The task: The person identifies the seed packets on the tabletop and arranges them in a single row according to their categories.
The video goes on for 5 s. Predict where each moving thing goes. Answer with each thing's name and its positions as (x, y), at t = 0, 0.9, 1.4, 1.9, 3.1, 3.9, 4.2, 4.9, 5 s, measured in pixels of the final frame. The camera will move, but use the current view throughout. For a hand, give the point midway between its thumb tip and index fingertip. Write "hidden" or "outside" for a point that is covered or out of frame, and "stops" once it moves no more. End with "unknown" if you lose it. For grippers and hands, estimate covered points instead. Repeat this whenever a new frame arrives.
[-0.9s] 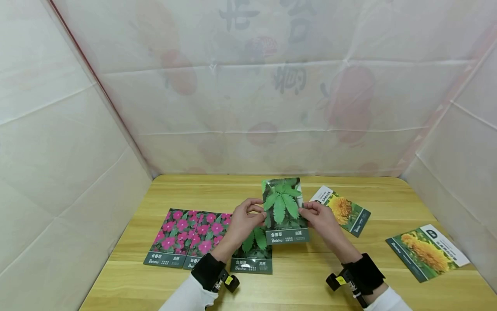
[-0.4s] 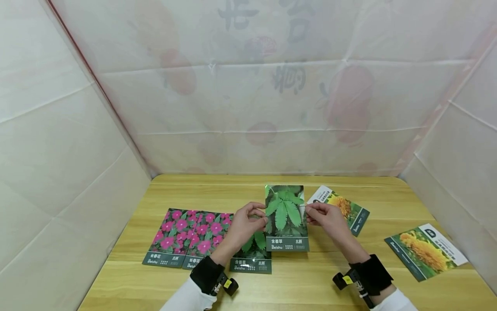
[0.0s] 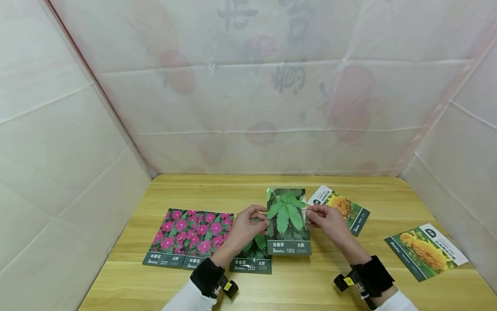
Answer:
green leaf seed packet: (287, 221) (294, 233) (293, 238) (292, 240) stops
left hand: (265, 218) (245, 208) (241, 207) (240, 207) (233, 203) (224, 205) stops
right hand: (304, 214) (310, 227) (308, 232) (307, 234) (336, 203) (339, 205) (339, 208) (348, 201) (348, 201)

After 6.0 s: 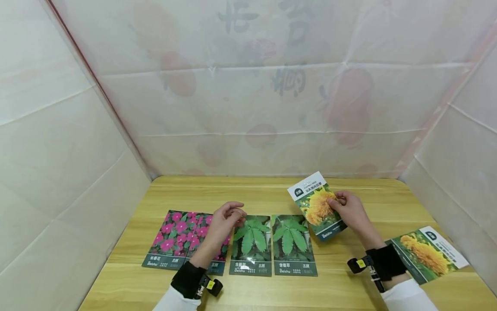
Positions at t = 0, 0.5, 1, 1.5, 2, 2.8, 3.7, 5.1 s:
yellow sunflower seed packet: (318, 206) (299, 209) (294, 214) (303, 217) (321, 221) (335, 237) (334, 242) (334, 243)
left hand: (237, 209) (265, 211) (272, 212) (273, 213) (261, 210) (243, 207) (238, 207) (228, 206)
right hand: (329, 200) (310, 206) (305, 211) (317, 210) (336, 213) (350, 231) (348, 240) (408, 227)

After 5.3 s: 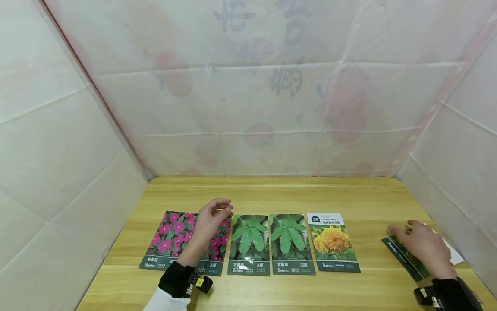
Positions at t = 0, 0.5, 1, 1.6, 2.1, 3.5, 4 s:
yellow sunflower seed packet: (422, 251) (423, 251) (411, 244) (403, 240) (404, 240) (353, 212) hidden
left hand: (226, 207) (226, 208) (227, 208) (226, 206) (227, 207) (236, 209) unknown
right hand: (401, 228) (393, 235) (382, 229) (398, 245) (399, 249) (360, 201) unknown

